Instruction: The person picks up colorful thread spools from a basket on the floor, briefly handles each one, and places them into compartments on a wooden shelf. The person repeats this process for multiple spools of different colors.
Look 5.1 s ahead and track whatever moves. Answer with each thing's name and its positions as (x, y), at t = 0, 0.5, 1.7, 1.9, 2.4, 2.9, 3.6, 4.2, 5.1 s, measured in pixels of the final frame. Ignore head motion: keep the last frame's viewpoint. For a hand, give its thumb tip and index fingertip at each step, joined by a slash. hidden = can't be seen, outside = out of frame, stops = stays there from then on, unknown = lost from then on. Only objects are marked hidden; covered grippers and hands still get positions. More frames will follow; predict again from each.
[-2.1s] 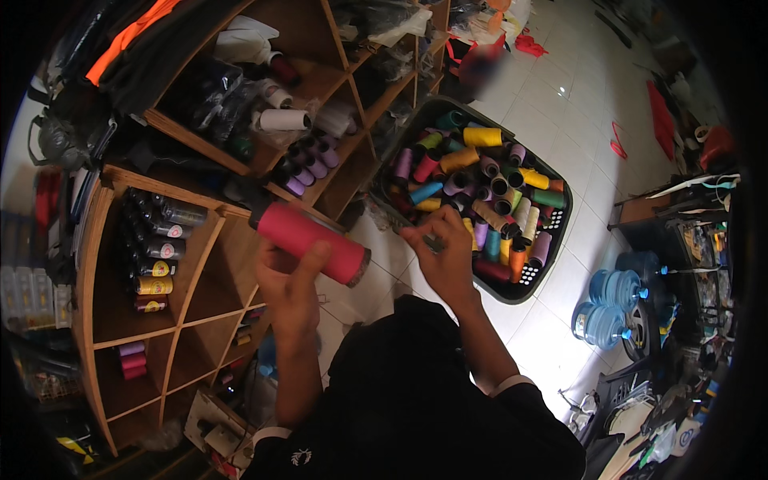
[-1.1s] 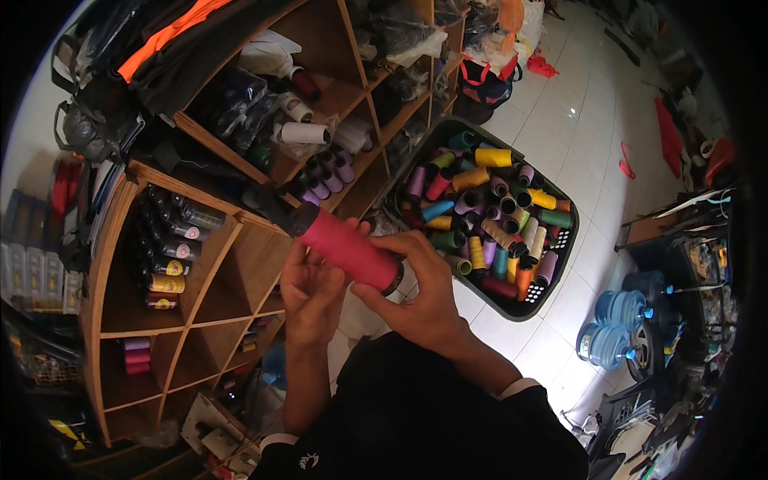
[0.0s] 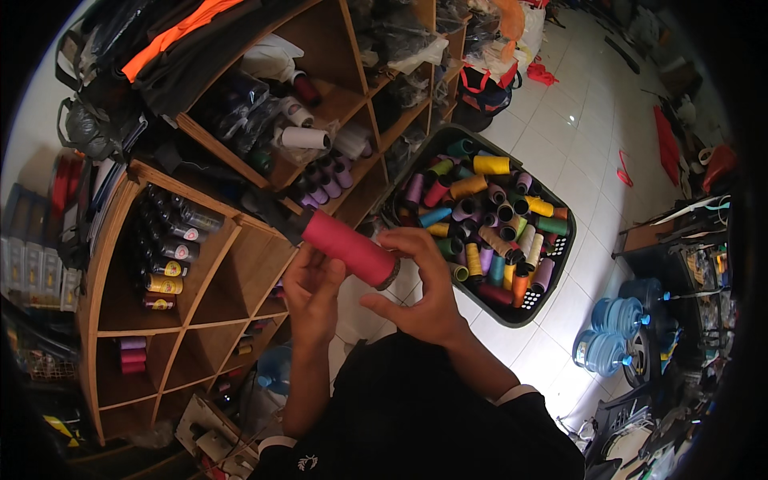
pink thread spool: (348, 248) (320, 242) (257, 316) (231, 334) (179, 373) (146, 352) (143, 341) (143, 331) (140, 338)
left hand: (337, 261)/(331, 228) (304, 254)/(304, 219) (287, 325)/(265, 308) (265, 340)/(246, 334) (207, 374)/(192, 372) (162, 354)/(152, 350) (163, 354)/(158, 348) (166, 345)/(161, 338) (161, 357)/(159, 351)
right hand: (368, 285)/(381, 250) (417, 253)/(413, 260) (293, 323)/(288, 301) (277, 348)/(263, 337) (226, 386)/(197, 375) (171, 375)/(158, 350) (175, 360)/(163, 345) (179, 354)/(162, 338) (172, 359)/(160, 350)

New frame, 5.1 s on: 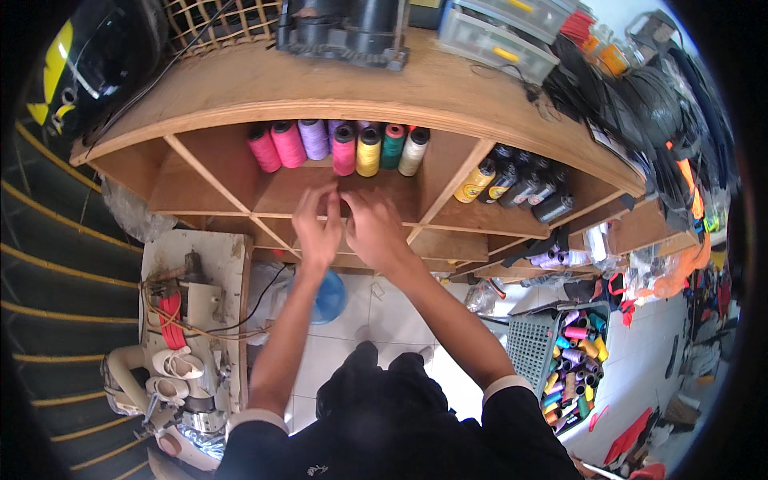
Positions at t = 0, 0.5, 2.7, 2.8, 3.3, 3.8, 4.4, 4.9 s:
green thread spool: hidden hidden (538, 370) (538, 370) (546, 371) (573, 417) (573, 408) (573, 408)
left hand: (331, 199)/(335, 188) (433, 307)/(457, 318) (396, 346)/(389, 346) (401, 348)/(394, 349) (404, 357)/(396, 350) (415, 348)/(405, 345) (412, 348)/(402, 343) (404, 344)/(397, 338)
right hand: (352, 220)/(347, 193) (423, 334)/(434, 309) (539, 388)/(538, 392) (536, 388)/(538, 391) (544, 377)/(545, 378) (562, 426)/(557, 427) (564, 408)/(560, 419) (568, 409)/(563, 419)

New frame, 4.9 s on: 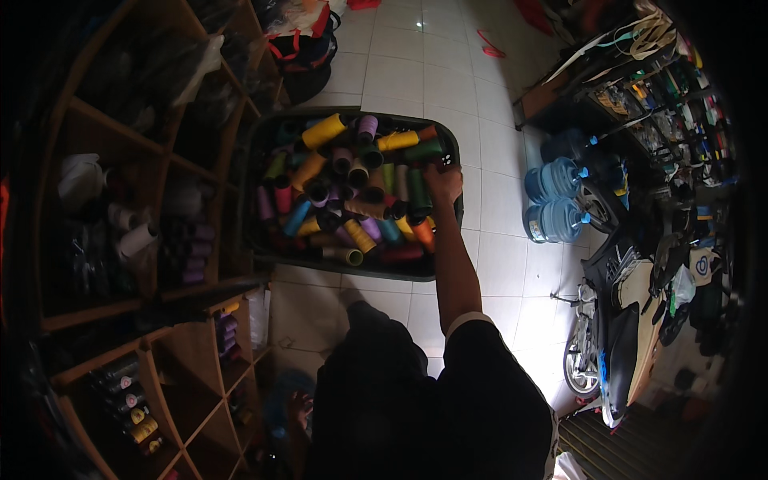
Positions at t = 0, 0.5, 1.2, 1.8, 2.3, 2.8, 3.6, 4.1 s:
yellow thread spool: (397, 140) (397, 140) (391, 140) (347, 214) (228, 355) (212, 462) (174, 479) (169, 478)
dark red thread spool: hidden (447, 174) (432, 165) stops
left hand: (302, 391)/(301, 389) (292, 382)/(292, 378) (298, 393)/(301, 390) (281, 318)/(277, 306) (260, 361)/(239, 348) (235, 453)/(222, 455) (183, 476)/(179, 479) (183, 474)/(180, 476)
right hand: (430, 165)/(447, 168) (450, 171)/(466, 164) (404, 151)/(405, 132) (351, 229)/(354, 210) (263, 358)/(250, 334) (232, 454)/(215, 446) outside/(172, 471) outside/(176, 474)

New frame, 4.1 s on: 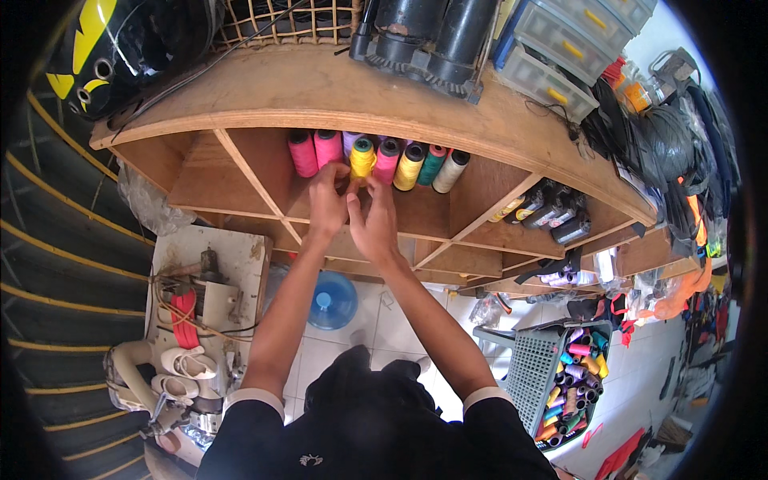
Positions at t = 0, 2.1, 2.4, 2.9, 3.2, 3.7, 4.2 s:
yellow thread spool: (361, 158) (376, 175) stops
left hand: (353, 184)/(347, 173) (461, 388)/(461, 377) (384, 358)/(376, 359) (443, 350)/(436, 350) (455, 364)/(446, 362) (436, 385)/(428, 385) (452, 389)/(441, 387)
right hand: (352, 195)/(368, 177) (525, 400)/(514, 391) (524, 416)/(519, 415) (530, 429)/(527, 429) (554, 431)/(557, 432) (572, 418)/(580, 418) (553, 432)/(559, 432)

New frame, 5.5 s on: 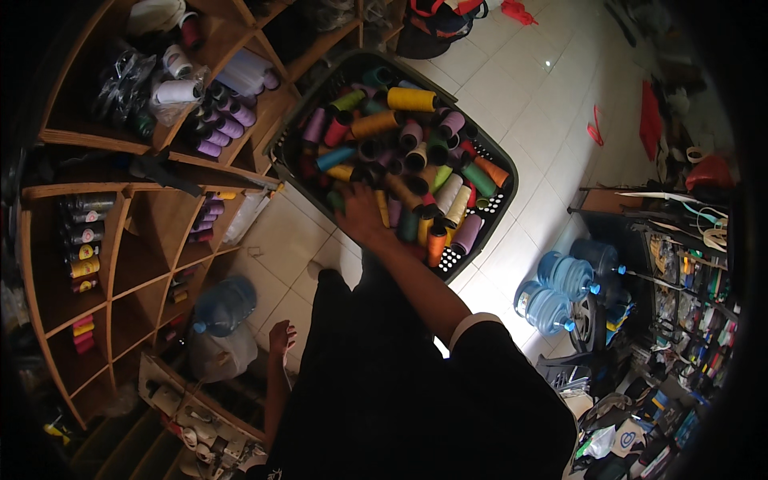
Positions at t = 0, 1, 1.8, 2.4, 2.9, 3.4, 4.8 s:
cream thread spool: (458, 204) (458, 204) (457, 205) (474, 205) (293, 248) (124, 362) (87, 394)
mustard thread spool: (374, 124) (347, 184) (352, 189) (352, 189) hidden hidden hidden
left hand: (287, 322)/(289, 322) (290, 324)/(292, 325) (282, 305)/(282, 306) (329, 248)/(329, 241) (287, 253)/(285, 210) (125, 365)/(122, 351) (88, 396)/(85, 367)
right hand: (340, 210)/(343, 181) (357, 203)/(363, 186) (440, 205)/(462, 199) (474, 208)/(480, 201) (330, 239)/(329, 223) (151, 364)/(143, 327) (88, 362)/(85, 362)

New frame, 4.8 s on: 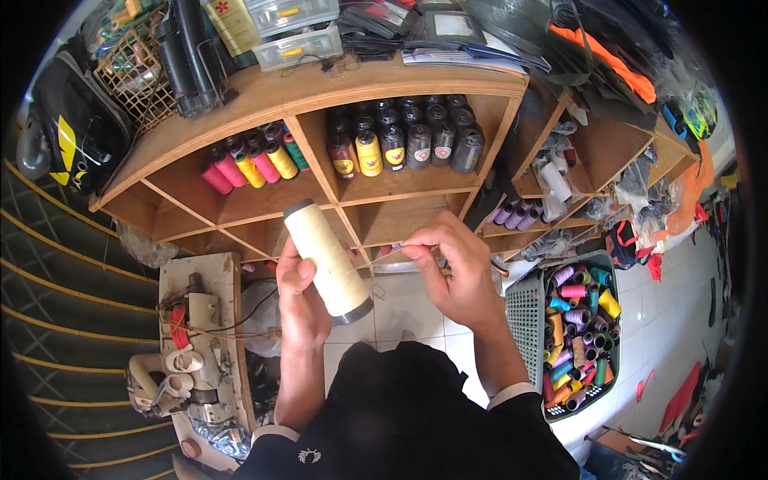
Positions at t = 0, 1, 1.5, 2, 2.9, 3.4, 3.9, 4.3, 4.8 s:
cream thread spool: (326, 262) (261, 219) (263, 227) (262, 220) (253, 223) (273, 179) (312, 165) (313, 159) (312, 158)
left hand: (306, 261)/(322, 228) (288, 229)/(263, 209) (288, 219)/(280, 205) (283, 213)/(276, 202) (270, 247)/(262, 232) (282, 199)/(275, 187) (319, 184)/(316, 171) (319, 182)/(315, 172) (319, 185)/(318, 181)
right hand: (407, 251)/(414, 247) (320, 252)/(323, 246) (325, 249)/(330, 244) (315, 284)/(314, 247) (277, 246)/(279, 225) (290, 203)/(294, 185) (301, 184)/(333, 173) stops

